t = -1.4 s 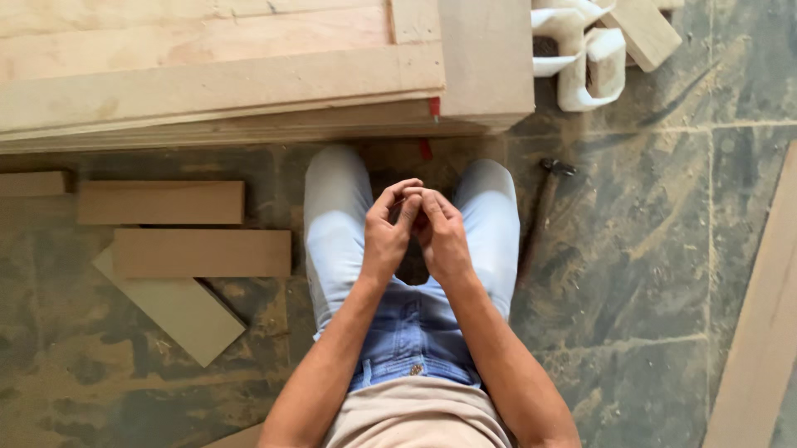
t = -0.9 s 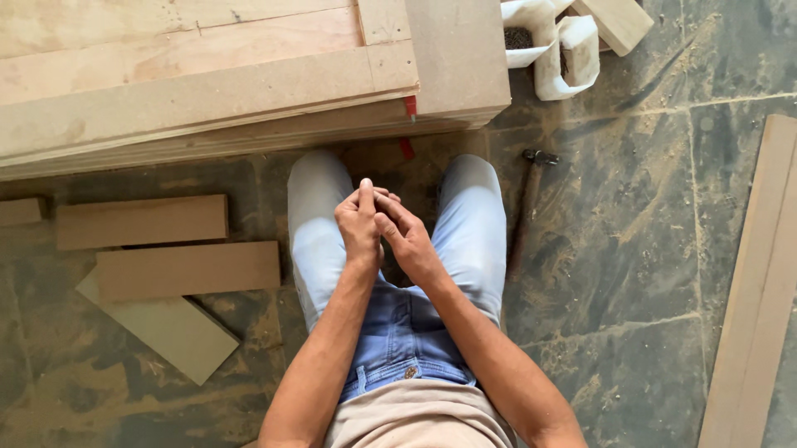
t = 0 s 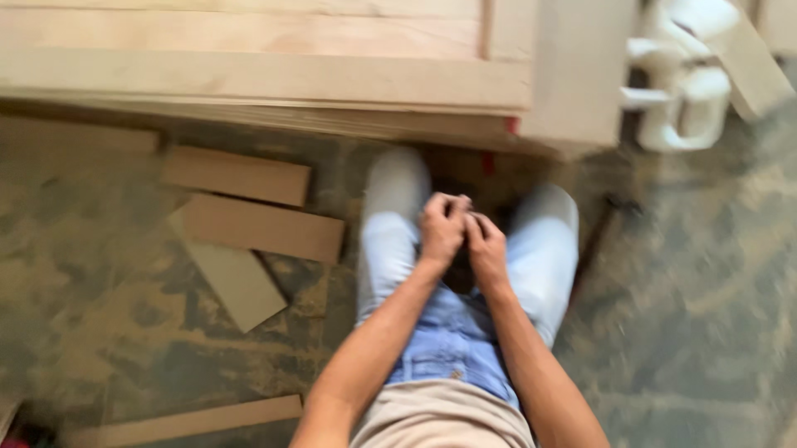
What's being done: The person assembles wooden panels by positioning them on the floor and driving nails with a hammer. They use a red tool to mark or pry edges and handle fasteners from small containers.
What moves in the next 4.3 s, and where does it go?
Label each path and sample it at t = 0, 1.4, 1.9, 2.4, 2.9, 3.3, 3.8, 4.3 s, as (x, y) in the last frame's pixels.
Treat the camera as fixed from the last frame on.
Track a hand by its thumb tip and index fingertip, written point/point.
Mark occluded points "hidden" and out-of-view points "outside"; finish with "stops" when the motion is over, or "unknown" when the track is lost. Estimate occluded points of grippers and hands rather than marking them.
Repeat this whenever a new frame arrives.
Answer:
ball-peen hammer with wooden handle: (600, 234) (602, 241) (597, 108) (584, 107) (584, 107) (584, 107) (591, 111) (610, 131)
flat red tool: (512, 124) (512, 124) (512, 124) (507, 128) (496, 141) (535, 129) (396, 251) (369, 266)
left hand: (464, 198)/(458, 205) (489, 207)/(491, 204) (455, 122)/(463, 120) (445, 108)/(458, 43) (454, 98)/(463, 40) (512, 99)/(504, 42) (397, 232)/(413, 236) (376, 265)/(394, 267)
right hand: (466, 218)/(459, 215) (581, 266)/(604, 268) (595, 149)/(620, 137) (503, 135)/(492, 147) (497, 159)/(497, 173) (545, 168)/(544, 177) (553, 186)/(582, 164) (570, 165)/(589, 161)

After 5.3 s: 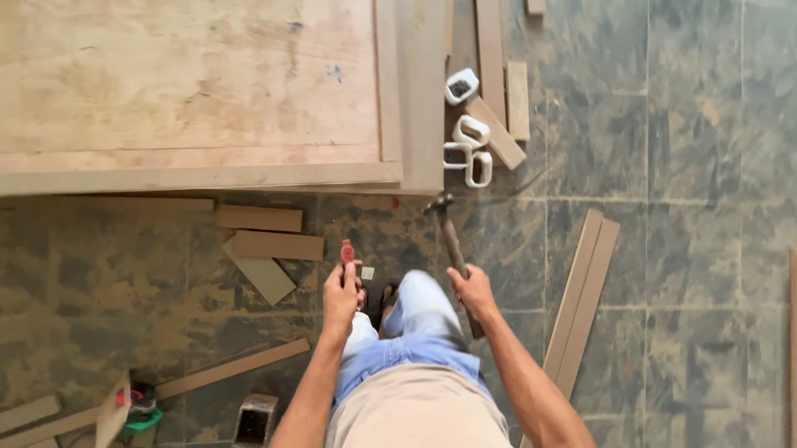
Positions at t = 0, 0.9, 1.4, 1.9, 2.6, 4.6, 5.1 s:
ball-peen hammer with wooden handle: (455, 251) (425, 54) (402, 36) (409, 15) (399, 29) hidden hidden
flat red tool: (347, 259) (403, 77) (403, 75) (405, 77) (404, 76) hidden hidden
left hand: (350, 266)/(360, 266) (403, 79)/(387, 66) stops
right hand: (447, 268)/(454, 281) (431, 64)/(434, 63) (412, 44)/(419, 43) (420, 33)/(425, 34) (409, 37)/(414, 38) unknown

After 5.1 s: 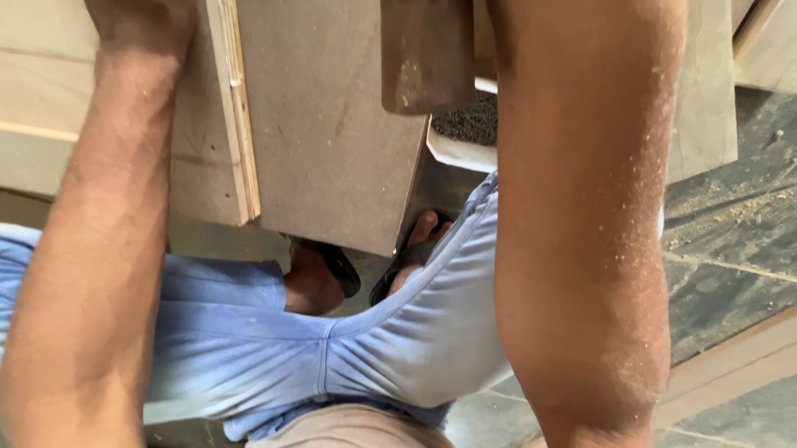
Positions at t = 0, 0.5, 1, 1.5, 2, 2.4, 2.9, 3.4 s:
ball-peen hammer with wooden handle: hidden outside outside outside (327, 331) (332, 250) (365, 223) outside
flat red tool: hidden hidden outside outside outside outside (63, 94) outside

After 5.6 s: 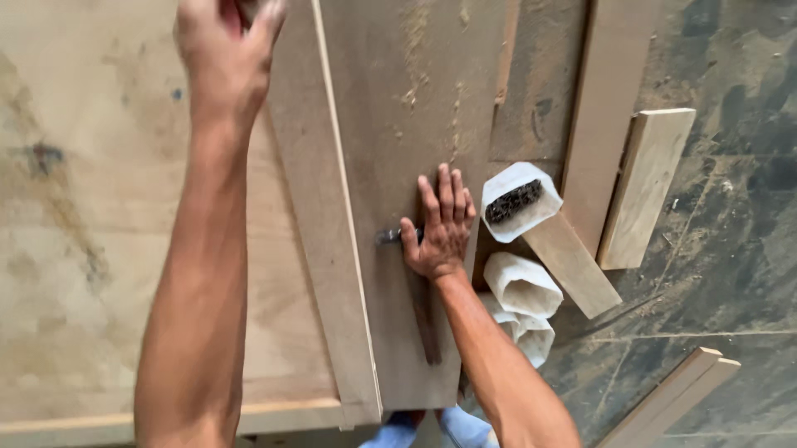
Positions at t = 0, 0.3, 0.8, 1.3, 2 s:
ball-peen hammer with wooden handle: (420, 289) (420, 289) (420, 289) outside outside
flat red tool: (232, 15) (217, 268) outside outside outside
left hand: (261, 42)/(256, 36) (255, 270)/(256, 271) outside outside outside
right hand: (403, 218)/(424, 178) (400, 216)/(424, 175) (405, 296)/(441, 271) outside outside

